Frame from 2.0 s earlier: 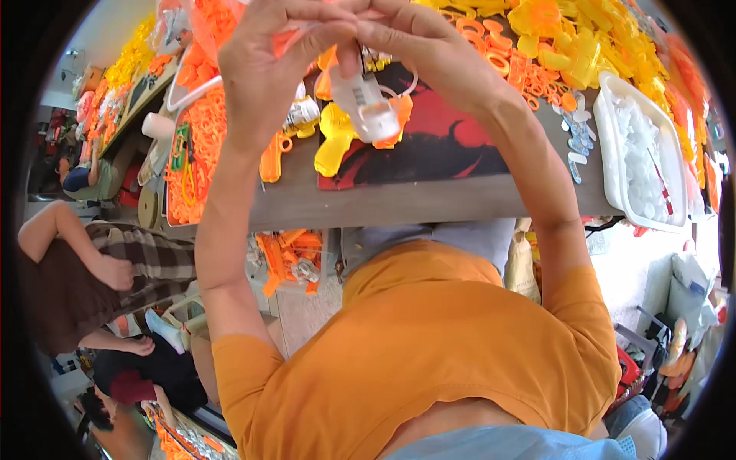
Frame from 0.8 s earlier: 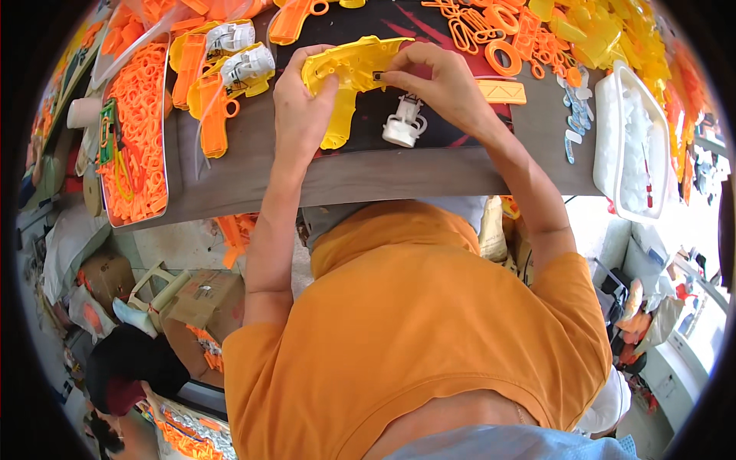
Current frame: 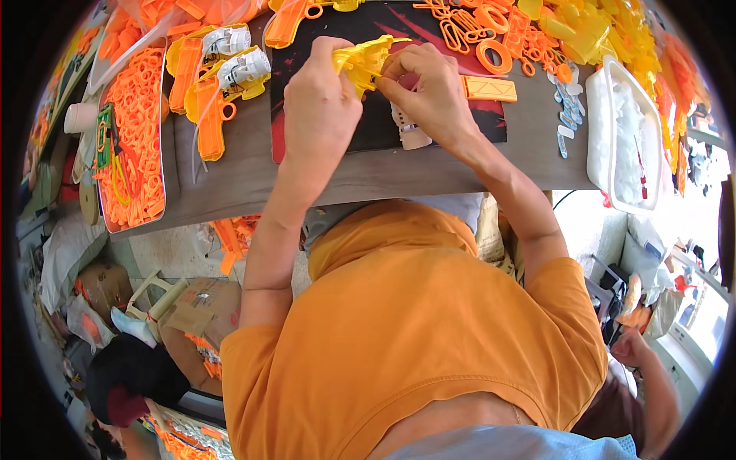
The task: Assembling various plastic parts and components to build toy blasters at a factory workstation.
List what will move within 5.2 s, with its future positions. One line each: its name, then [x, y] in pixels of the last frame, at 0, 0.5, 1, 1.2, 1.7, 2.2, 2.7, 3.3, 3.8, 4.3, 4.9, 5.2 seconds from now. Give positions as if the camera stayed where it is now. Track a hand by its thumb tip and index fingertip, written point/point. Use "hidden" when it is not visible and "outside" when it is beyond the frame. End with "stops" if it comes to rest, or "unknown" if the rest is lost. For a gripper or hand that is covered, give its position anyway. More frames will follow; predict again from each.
white motor mechanism with tube: [411, 127] [377, 116] [371, 113] [371, 113] [371, 113] [391, 114] [396, 103] [419, 123] [369, 101] [377, 106] [375, 97] [403, 65]
orange rectangular battery case: [488, 89] [488, 89] [488, 89] [486, 88] [495, 97] [523, 104] [520, 103] [482, 74] [488, 71] [336, 87] [332, 81] [326, 84]
left hand: [339, 68]/[340, 44] [341, 77]/[339, 60] [368, 75]/[351, 80] [365, 76]/[351, 78] [363, 74]/[350, 79] [395, 60]/[387, 58] [393, 79]/[385, 74] [423, 130]/[435, 117] [437, 129]/[444, 122] [341, 95]/[334, 63] [339, 95]/[341, 72] [339, 95]/[339, 71]
right hand: [385, 82]/[393, 77] [368, 78]/[380, 69] [503, 103]/[506, 72] [497, 100]/[502, 70] [488, 101]/[495, 75] [483, 100]/[503, 77] [471, 90]/[490, 70] [456, 67]/[473, 51] [465, 68]/[481, 49] [394, 113]/[416, 90] [376, 81]/[399, 63] [416, 42]/[422, 27]

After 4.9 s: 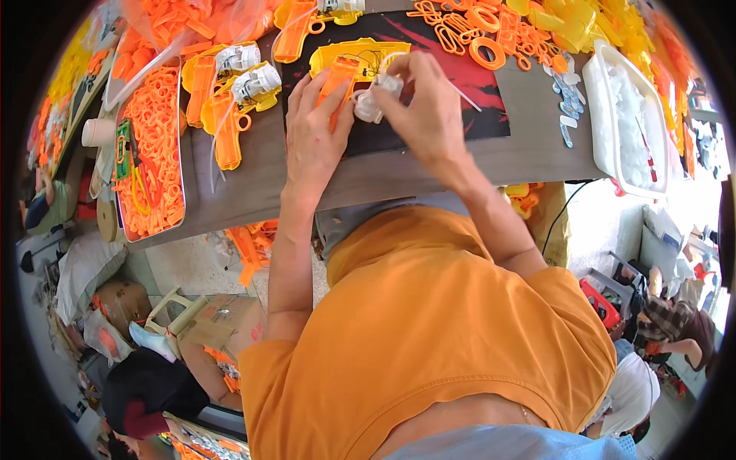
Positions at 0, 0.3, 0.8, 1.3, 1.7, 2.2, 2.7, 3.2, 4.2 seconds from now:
white motor mechanism with tube: [377, 99] [401, 68] [391, 73] [396, 76] [396, 76] [396, 76] [410, 69] [411, 52] [406, 74]
orange rectangular battery case: [337, 87] [334, 89] [340, 85] [341, 85] [335, 79] [332, 79] [342, 81] [340, 74] [347, 77]
left hand: [346, 104]/[346, 82] [346, 104]/[344, 81] [348, 100]/[352, 76] [351, 100]/[352, 76] [344, 88]/[339, 68] [346, 93]/[346, 73] [357, 86]/[346, 79] [390, 83]/[368, 75] [367, 69]/[363, 49]
right hand: [379, 87]/[398, 68] [412, 48]/[417, 34] [371, 58]/[365, 49] [358, 53]/[355, 55] [378, 60]/[370, 54] [375, 60]/[367, 53] [409, 85]/[403, 58] [423, 44]/[408, 39] [376, 69]/[372, 58]

